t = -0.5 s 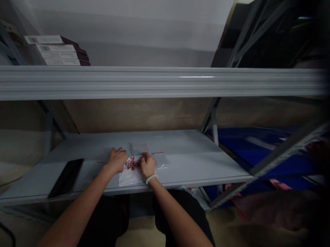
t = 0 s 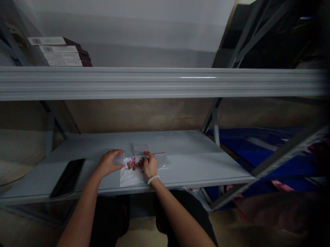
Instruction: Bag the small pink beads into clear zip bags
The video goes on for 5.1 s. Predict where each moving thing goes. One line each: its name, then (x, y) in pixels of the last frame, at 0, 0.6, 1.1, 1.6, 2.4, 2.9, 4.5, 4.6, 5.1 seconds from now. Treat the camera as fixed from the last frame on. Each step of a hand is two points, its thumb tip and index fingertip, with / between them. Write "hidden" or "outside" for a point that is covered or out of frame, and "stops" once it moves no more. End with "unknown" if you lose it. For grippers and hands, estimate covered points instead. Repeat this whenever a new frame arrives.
small clear zip bag: (119, 159) (136, 159) hidden hidden (122, 154) (121, 154) (129, 152) (135, 154) (138, 156)
left hand: (123, 164)/(124, 153) (138, 163)/(141, 154) unknown

